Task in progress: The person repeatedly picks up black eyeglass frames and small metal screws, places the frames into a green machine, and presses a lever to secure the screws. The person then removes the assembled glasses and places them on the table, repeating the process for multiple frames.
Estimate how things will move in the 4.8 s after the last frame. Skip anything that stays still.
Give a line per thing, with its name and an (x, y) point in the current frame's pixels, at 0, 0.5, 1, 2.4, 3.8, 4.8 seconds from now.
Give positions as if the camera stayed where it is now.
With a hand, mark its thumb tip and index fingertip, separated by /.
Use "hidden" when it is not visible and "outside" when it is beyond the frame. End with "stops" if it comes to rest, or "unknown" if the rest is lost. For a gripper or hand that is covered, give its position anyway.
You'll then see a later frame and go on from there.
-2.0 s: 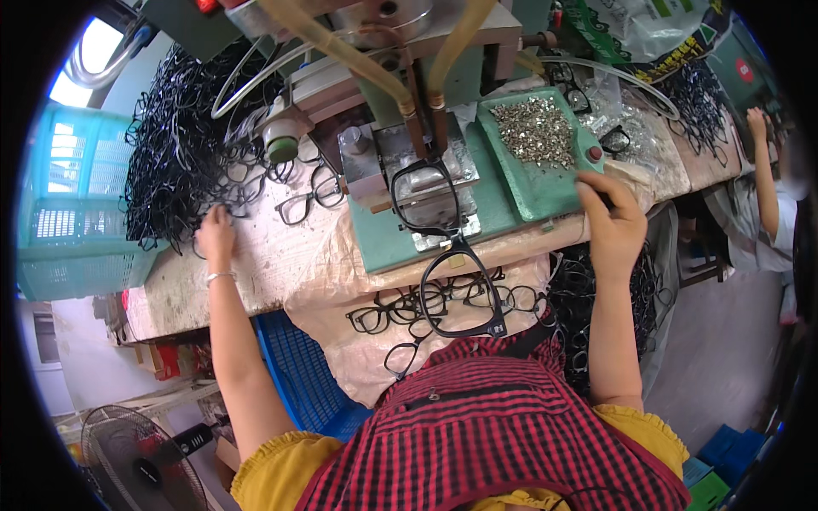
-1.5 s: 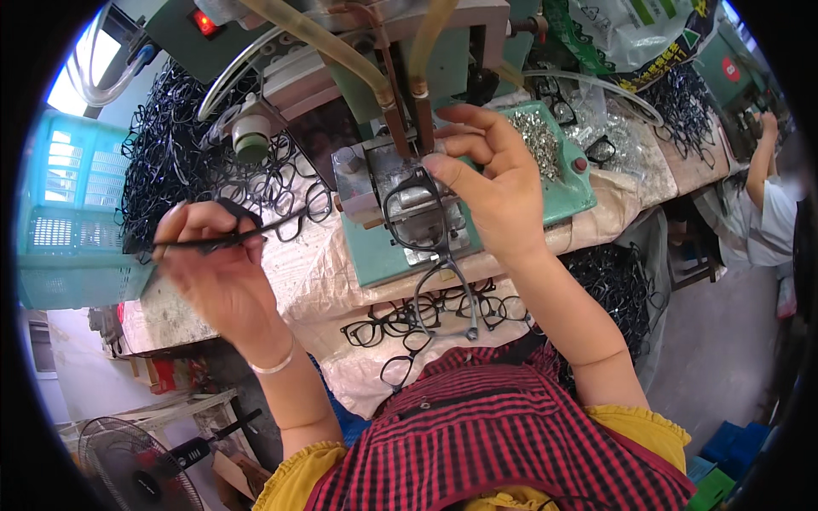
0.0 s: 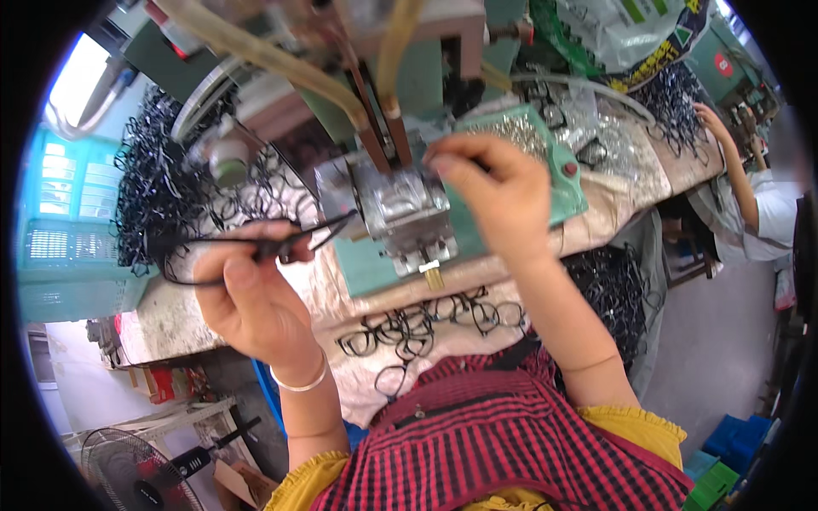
black eyeglass frame: (262, 248) (236, 198) (230, 186) (232, 195) (441, 259) (442, 263)
left hand: (223, 268)/(239, 247) (200, 224)/(213, 191) (204, 211)/(213, 181) (202, 216)/(212, 192) (439, 295)/(437, 276) (298, 243)/(293, 230)
right hand: (438, 167)/(436, 150) (408, 182)/(435, 136) (415, 180)/(436, 113) (411, 184)/(428, 159) (518, 136)/(520, 124) (530, 176)/(528, 165)

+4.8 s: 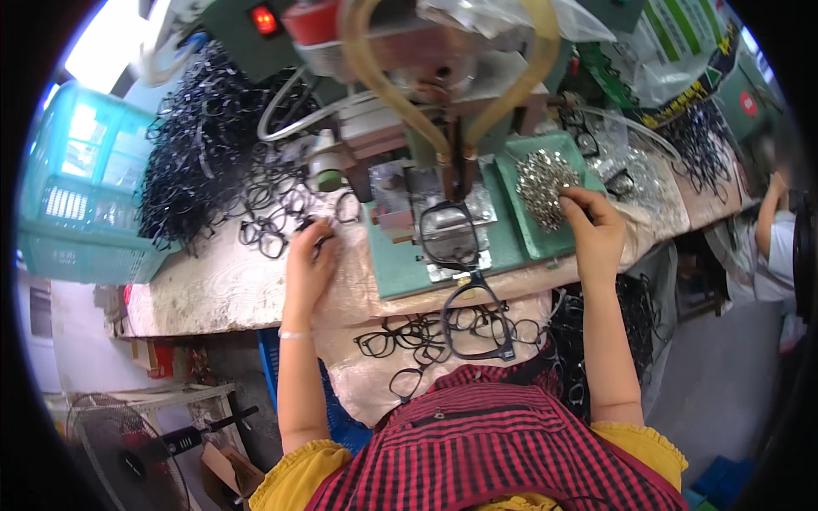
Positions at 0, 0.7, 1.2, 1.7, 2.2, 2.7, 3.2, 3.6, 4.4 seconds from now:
black eyeglass frame: (313, 227) (280, 197) (258, 212) (459, 275) (470, 277) (468, 279) (468, 279) (468, 279) hidden
black eyeglass frame: hidden hidden hidden hidden hidden hidden (273, 245) (302, 250) (467, 284)
left hand: (328, 242)/(324, 228) (243, 221)/(259, 188) (239, 235)/(258, 187) (445, 292)/(455, 279) (453, 362)/(441, 319) (227, 212)/(221, 224) (279, 237)/(240, 222) (294, 225)/(293, 226) (471, 298)/(475, 284)
right hand: (561, 200)/(560, 189) (452, 196)/(473, 148) (454, 194)/(475, 143) (541, 183)/(545, 156) (546, 176)/(550, 169) (553, 170)/(556, 161) (549, 224)/(548, 206) (474, 192)/(495, 144) (564, 227)/(571, 213)

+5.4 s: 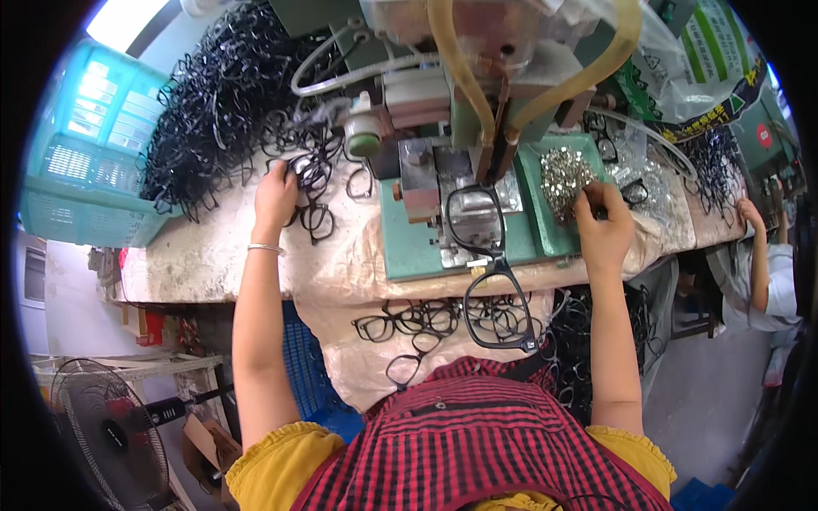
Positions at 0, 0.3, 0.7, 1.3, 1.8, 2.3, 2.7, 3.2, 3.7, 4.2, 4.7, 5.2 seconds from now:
black eyeglass frame: hidden hidden (324, 229) (323, 118) (345, 197) (325, 159) (487, 273) (481, 279) (475, 286) (475, 286) (475, 286) hidden
black eyeglass frame: hidden hidden hidden hidden hidden hidden hidden hidden hidden hidden (267, 191) (337, 115)
left hand: (290, 172)/(286, 175) (277, 183)/(283, 196) (322, 229)/(324, 232) (283, 122)/(288, 110) (298, 198)/(319, 189) (348, 174)/(351, 167) (489, 288)/(503, 267) (171, 131)/(152, 145) (200, 142)/(182, 144) (276, 200)/(280, 183) (261, 202)/(268, 188) (293, 138)/(308, 107)
right hand: (582, 196)/(588, 191) (577, 186)/(583, 177) (586, 203)/(578, 187) (570, 191)/(575, 184) (511, 178)/(521, 153) (516, 192)/(524, 139) (561, 191)/(566, 171) (602, 200)/(611, 190) (616, 206)/(630, 203) (535, 185)/(540, 163) (488, 175)/(511, 137) (493, 177)/(521, 131)

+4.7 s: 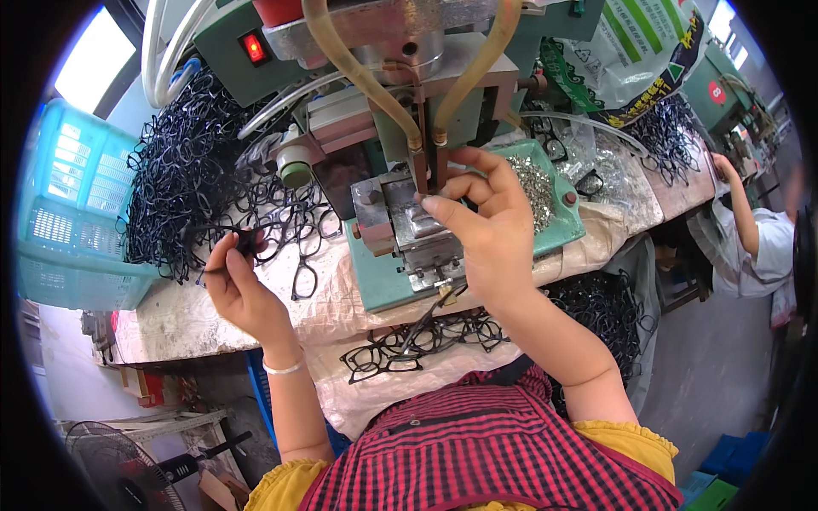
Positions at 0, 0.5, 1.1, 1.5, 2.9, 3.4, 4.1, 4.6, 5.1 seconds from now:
black eyeglass frame: (243, 245) (288, 177) (268, 240) (301, 232) (450, 280) (450, 280) (450, 280) hidden hidden
black eyeglass frame: hidden hidden hidden hidden hidden (228, 244) (292, 246) (430, 268) (449, 287)
left hand: (239, 255)/(243, 242) (256, 202)/(264, 173) (229, 258)/(241, 224) (262, 245)/(273, 209) (287, 314)/(268, 301) (242, 237)/(238, 236) (277, 246)/(283, 238) (426, 297)/(434, 286) (381, 294)/(373, 270)
right hand: (431, 201)/(449, 162) (436, 202)/(456, 155) (521, 187)/(523, 179) (505, 174)/(503, 159) (533, 194)/(532, 188) (535, 200)/(536, 193) (447, 199)/(463, 160) (499, 199)/(506, 157) (523, 203)/(530, 199)

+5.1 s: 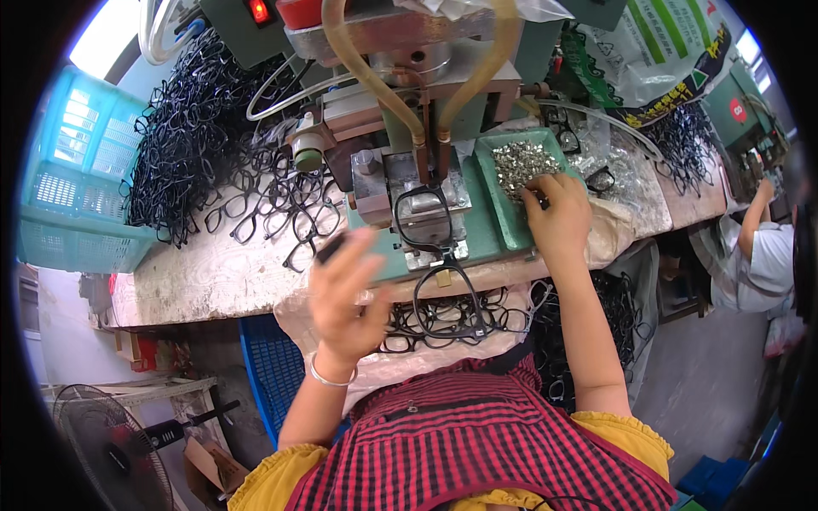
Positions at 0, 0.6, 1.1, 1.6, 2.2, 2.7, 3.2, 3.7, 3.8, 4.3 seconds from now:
black eyeglass frame: hidden hidden hidden hidden (218, 204) (445, 261) stops
left hand: (374, 270)/(367, 244) (353, 237)/(346, 223) (348, 240)/(346, 227) (253, 179)/(251, 171) (220, 193)/(222, 164) (440, 282)/(444, 269) (345, 293)/(331, 270) (267, 208)/(280, 191) (227, 205)/(234, 186) (251, 185)/(252, 180)
right hand: (530, 192)/(537, 188) (593, 174)/(585, 173) (595, 186)/(587, 182) (558, 187)/(560, 178) (428, 184)/(449, 143) (550, 183)/(560, 156) (533, 183)/(539, 182) (538, 187)/(539, 178) (548, 197)/(549, 188) (471, 188)/(475, 167)

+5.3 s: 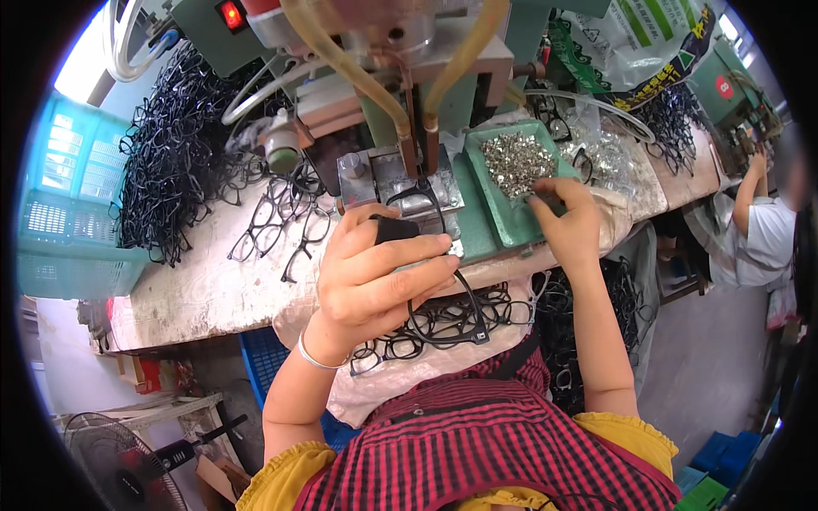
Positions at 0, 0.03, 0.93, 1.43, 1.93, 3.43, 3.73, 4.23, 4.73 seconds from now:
black eyeglass frame: hidden hidden hidden (283, 223) (238, 167) (440, 265) (440, 265) (440, 265) hidden
black eyeglass frame: hidden hidden hidden hidden hidden hidden (247, 192) (200, 198) (439, 260)
left hand: (448, 279)/(452, 263) (448, 280)/(451, 264) (271, 191)/(268, 190) (272, 217)/(274, 214) (221, 182)/(228, 159) (261, 226)/(263, 220) (247, 196)/(246, 189) (142, 203)/(217, 164) (447, 235)/(459, 260)
right hand: (540, 201)/(543, 185) (537, 203)/(540, 190) (566, 217)/(566, 207) (451, 175)/(466, 130) (430, 187)/(440, 129) (588, 239)/(592, 229) (472, 185)/(475, 160) (431, 179)/(443, 136) (529, 170)/(533, 162)

